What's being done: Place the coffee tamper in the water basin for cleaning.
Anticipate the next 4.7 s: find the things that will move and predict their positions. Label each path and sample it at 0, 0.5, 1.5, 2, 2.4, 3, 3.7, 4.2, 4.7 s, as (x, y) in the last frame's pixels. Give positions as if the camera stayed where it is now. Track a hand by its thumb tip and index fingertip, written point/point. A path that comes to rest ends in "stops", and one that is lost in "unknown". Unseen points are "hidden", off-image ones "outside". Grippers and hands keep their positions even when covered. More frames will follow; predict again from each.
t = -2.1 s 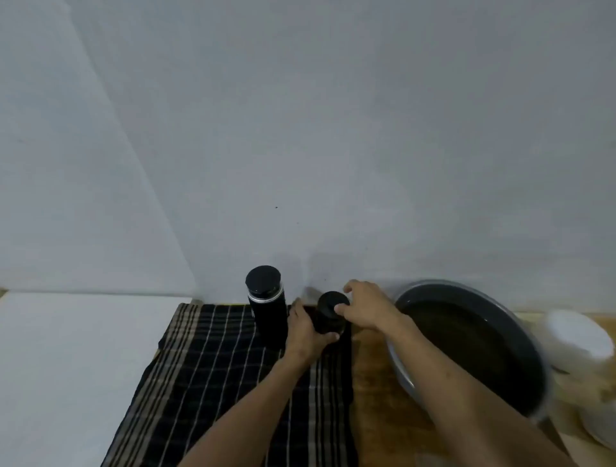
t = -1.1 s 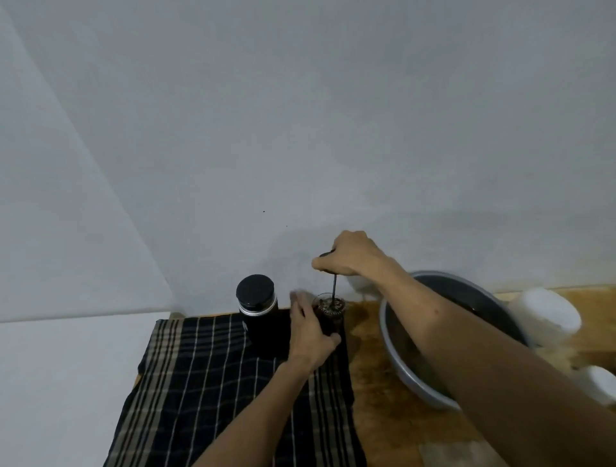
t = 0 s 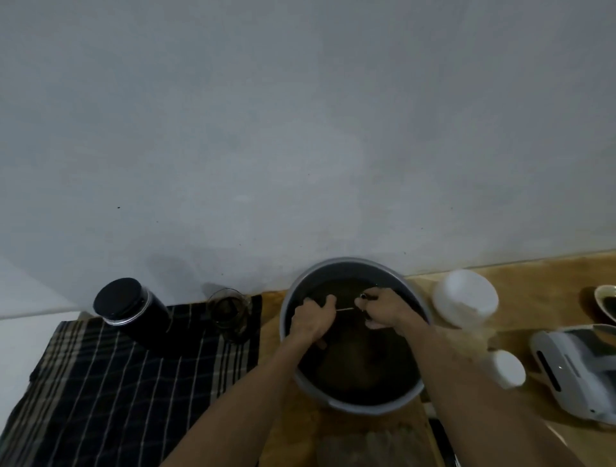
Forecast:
left hand: (329, 295)/(317, 309) (325, 312)/(329, 321) (319, 306)/(314, 308) (328, 322)/(331, 315) (314, 316)/(309, 306) (330, 316)/(339, 322) (326, 290)/(325, 314) (331, 323)/(333, 317) (324, 312)/(333, 332)
right hand: (355, 298)/(361, 294) (341, 314)/(331, 320) (383, 327)/(377, 330) (374, 328)/(369, 334) (355, 289)/(348, 293) (350, 318)/(341, 323) (367, 297)/(359, 296) (365, 328)/(355, 328) (378, 333)/(377, 332)

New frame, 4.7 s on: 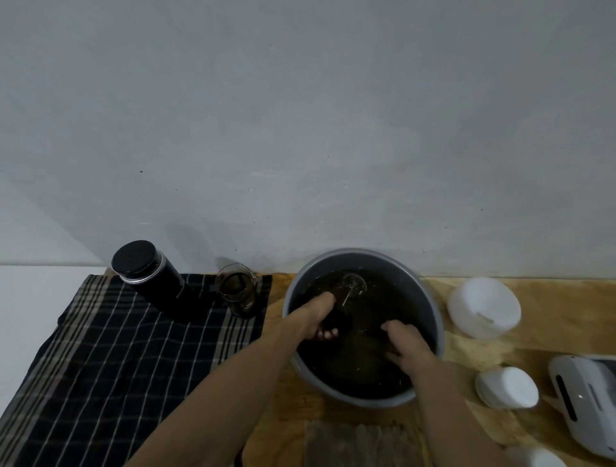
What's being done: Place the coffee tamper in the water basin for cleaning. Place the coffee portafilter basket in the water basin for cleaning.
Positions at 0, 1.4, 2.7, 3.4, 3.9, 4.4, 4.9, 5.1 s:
French press plunger with black lid: (345, 301) (346, 292) (358, 294) (131, 361) (111, 374) stops
glass French press carafe with black frame: (238, 290) (238, 290) (238, 290) (238, 290) (238, 290) (231, 299) (278, 271) (336, 280)
left hand: (330, 300)/(336, 321) (329, 301)/(328, 297) (336, 291)/(333, 280) (99, 363)/(89, 358) (88, 361)/(69, 357) (227, 340)/(226, 311) (239, 268)/(261, 279) (303, 266)/(315, 279)
right hand: (382, 329)/(381, 328) (382, 332)/(377, 329) (383, 283)/(377, 299) (138, 366)/(152, 338) (121, 369)/(135, 349) (210, 302)/(230, 259) (280, 241)/(297, 251) (354, 261)/(356, 267)

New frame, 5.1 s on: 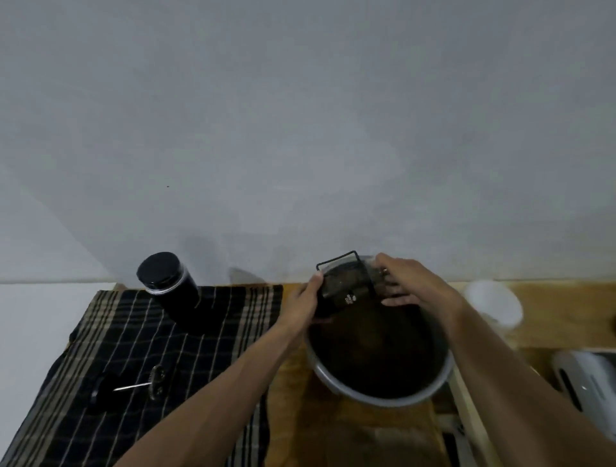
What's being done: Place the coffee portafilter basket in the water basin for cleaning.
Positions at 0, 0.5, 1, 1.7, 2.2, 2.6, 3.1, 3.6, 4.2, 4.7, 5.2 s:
glass French press carafe with black frame: (350, 286) (359, 318) (355, 316) (358, 304) (358, 313) (360, 320) (360, 319) (358, 304) (364, 311) (363, 320) (359, 313)
left hand: (320, 273)/(330, 285) (332, 299)/(331, 307) (329, 299)/(335, 305) (346, 292)/(338, 277) (342, 297)/(344, 303) (344, 303)/(338, 310) (349, 296)/(343, 312) (369, 271)/(351, 284) (347, 298)/(344, 304) (343, 309)/(343, 311) (346, 290)/(345, 304)
right hand: (370, 266)/(371, 272) (379, 305)/(380, 312) (380, 304)/(380, 302) (391, 304)/(384, 306) (385, 298)/(376, 305) (385, 291)/(372, 310) (388, 304)/(373, 314) (390, 300)/(383, 310) (390, 301)/(383, 303) (386, 310)/(379, 308) (384, 308)/(374, 308)

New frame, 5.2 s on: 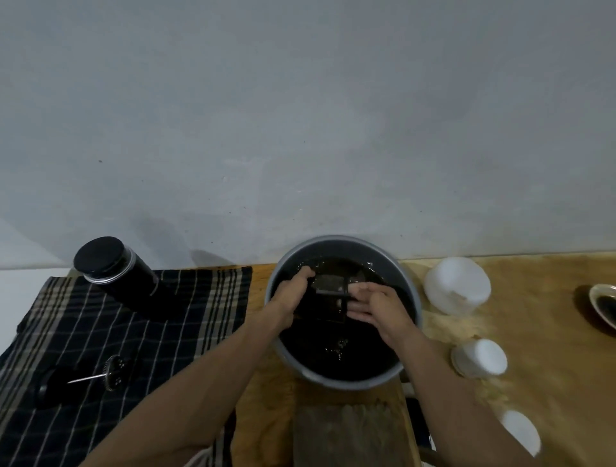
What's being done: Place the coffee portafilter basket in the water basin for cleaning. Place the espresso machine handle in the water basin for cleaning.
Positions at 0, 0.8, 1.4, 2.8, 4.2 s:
glass French press carafe with black frame: (330, 294) (357, 231) (361, 267) (215, 285) hidden
left hand: (315, 272)/(316, 285) (382, 195)/(331, 191) (386, 253)/(348, 222) (192, 275)/(201, 231) (139, 293)/(126, 256)
right hand: (354, 289)/(345, 289) (344, 277)/(370, 243) (332, 302)/(369, 262) (236, 294)/(240, 288) (58, 245)/(84, 238)

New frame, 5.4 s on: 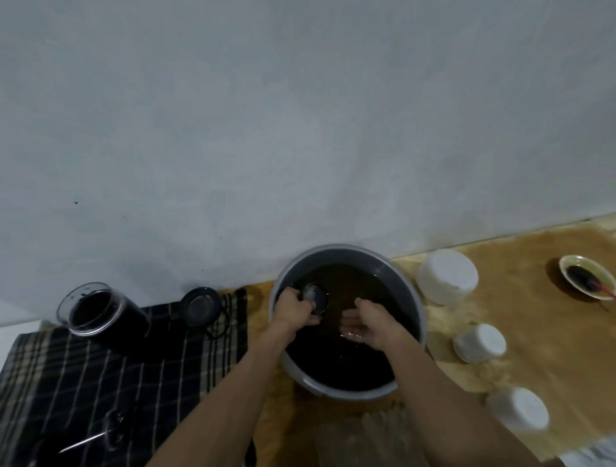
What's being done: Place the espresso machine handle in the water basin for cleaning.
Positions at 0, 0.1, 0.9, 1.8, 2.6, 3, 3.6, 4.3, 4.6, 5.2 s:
round black grinder lid: (314, 299) (313, 304) (308, 303) (319, 309) (335, 272) (354, 255) (315, 300) (205, 394) stops
black cylindrical coffee grinder body: (108, 318) (108, 318) (108, 318) (108, 318) (108, 318) (108, 318) (108, 318) (108, 318) (108, 318) (66, 307)
left hand: (309, 307)/(298, 292) (310, 311)/(304, 294) (316, 305)/(313, 299) (312, 313)/(316, 300) (327, 275)/(330, 270) (343, 262)/(343, 249) (311, 312)/(303, 302) (210, 408)/(195, 385) (145, 366)/(111, 374) (85, 303)/(58, 290)
right hand: (353, 301)/(342, 316) (343, 288)/(329, 307) (332, 278)/(323, 292) (359, 302)/(356, 305) (342, 277)/(337, 267) (366, 260)/(363, 244) (322, 316)/(316, 296) (214, 396)/(200, 393) (180, 352)/(175, 360) (113, 379)/(146, 304)

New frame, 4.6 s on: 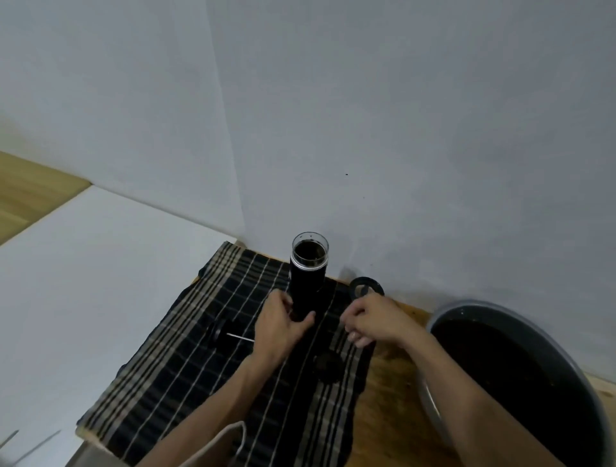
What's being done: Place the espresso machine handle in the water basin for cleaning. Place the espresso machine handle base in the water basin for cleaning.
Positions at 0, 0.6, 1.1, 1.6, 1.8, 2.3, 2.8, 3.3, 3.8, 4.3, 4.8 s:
black cylindrical coffee grinder body: (308, 270) (299, 242) (301, 218) (288, 239) (292, 262) (290, 270) stops
smoky translucent grinder cup: (305, 303) (311, 291) (312, 283) (320, 287) (327, 288) (341, 279) (466, 310) (454, 347) (453, 353) (455, 361) (463, 368)
left hand: (315, 314)/(292, 304) (315, 245)/(298, 227) (312, 218)/(307, 218) (308, 246)/(288, 225) (311, 277)/(290, 261) (305, 293)/(271, 252) (468, 374)/(463, 307) (456, 378)/(471, 336) (450, 372)/(463, 337) (452, 379)/(465, 341) (472, 358)/(459, 345)
right hand: (349, 320)/(342, 324) (304, 309)/(332, 268) (296, 308)/(304, 283) (302, 317)/(315, 274) (310, 317)/(324, 270) (327, 310)/(344, 265) (462, 336)/(487, 299) (559, 388)/(541, 400) (525, 339)/(506, 356) (517, 344)/(501, 356) (485, 395)/(474, 382)

